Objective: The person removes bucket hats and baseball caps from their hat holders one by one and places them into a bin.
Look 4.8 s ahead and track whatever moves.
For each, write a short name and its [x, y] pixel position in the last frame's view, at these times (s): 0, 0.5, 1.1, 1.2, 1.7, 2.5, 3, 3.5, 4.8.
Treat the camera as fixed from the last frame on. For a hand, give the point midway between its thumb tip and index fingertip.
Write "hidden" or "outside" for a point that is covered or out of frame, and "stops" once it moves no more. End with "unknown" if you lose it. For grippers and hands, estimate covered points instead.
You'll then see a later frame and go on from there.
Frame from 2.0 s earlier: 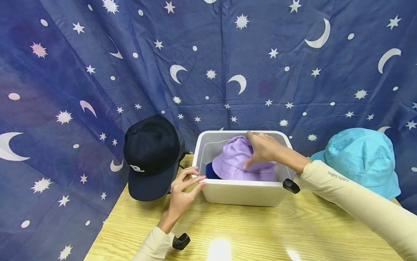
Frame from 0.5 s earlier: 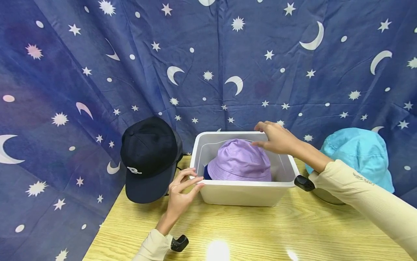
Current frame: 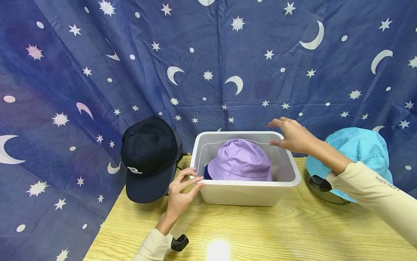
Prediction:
light blue bucket hat: [355, 155] [355, 155] [355, 155] [355, 155] [355, 155] [355, 155] [355, 155] [349, 168] [348, 156]
right hand: [268, 135] [285, 134] [300, 134] [303, 135] [314, 136] [329, 138] [340, 139] [350, 140] [371, 121]

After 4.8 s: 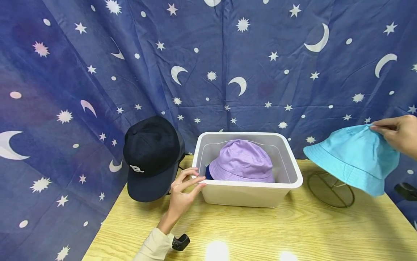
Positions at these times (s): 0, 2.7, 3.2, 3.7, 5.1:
light blue bucket hat: [356, 157] hidden [361, 138] [355, 132] [326, 125]

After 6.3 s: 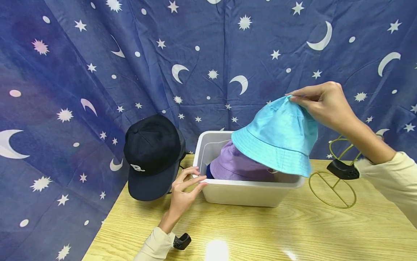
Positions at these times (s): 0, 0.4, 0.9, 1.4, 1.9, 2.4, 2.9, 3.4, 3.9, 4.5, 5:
light blue bucket hat: [278, 136] [273, 138] [265, 140] [251, 144] [251, 148] [248, 151] [244, 155] [245, 158] stops
left hand: [205, 182] [205, 182] [205, 182] [205, 181] [205, 181] [205, 181] [206, 181] [206, 181] [203, 180] [194, 171] [183, 164]
right hand: [289, 97] [282, 100] [271, 102] [258, 107] [253, 112] [247, 115] [241, 123] [242, 136] [246, 139] [262, 146] [275, 155]

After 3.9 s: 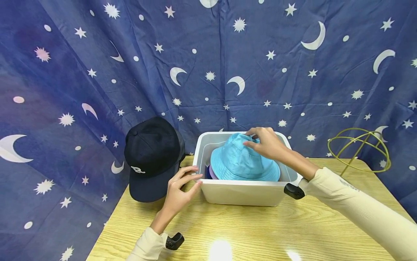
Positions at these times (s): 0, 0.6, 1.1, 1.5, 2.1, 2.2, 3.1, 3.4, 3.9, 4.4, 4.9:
black baseball cap with white logo: [152, 158] [152, 158] [152, 158] [152, 158] [152, 158] [152, 158] [157, 156] [157, 156] [152, 151] [156, 144] [164, 137]
left hand: [201, 180] [192, 172] [182, 164] [169, 157] [145, 141] [144, 139] [144, 133] [141, 132] [134, 124] [138, 114] [146, 104]
right hand: [244, 139] [260, 145] [273, 154] [282, 161] [286, 166] stops

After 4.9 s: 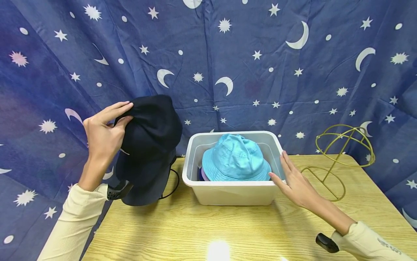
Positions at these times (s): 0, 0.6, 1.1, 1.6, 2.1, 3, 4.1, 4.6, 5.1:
black baseball cap with white logo: [149, 141] [164, 135] [178, 129] [200, 127] [217, 132] [233, 139] [240, 159] stops
left hand: [131, 108] [151, 101] [165, 96] [188, 96] [208, 102] [227, 112] [247, 137] [246, 142] [244, 140]

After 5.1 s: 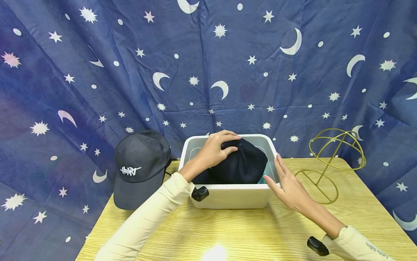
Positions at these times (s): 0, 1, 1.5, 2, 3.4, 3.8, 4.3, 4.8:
left hand: [239, 143] [219, 134] [202, 129] [188, 125] [157, 124] [150, 125] [145, 127] [139, 132]

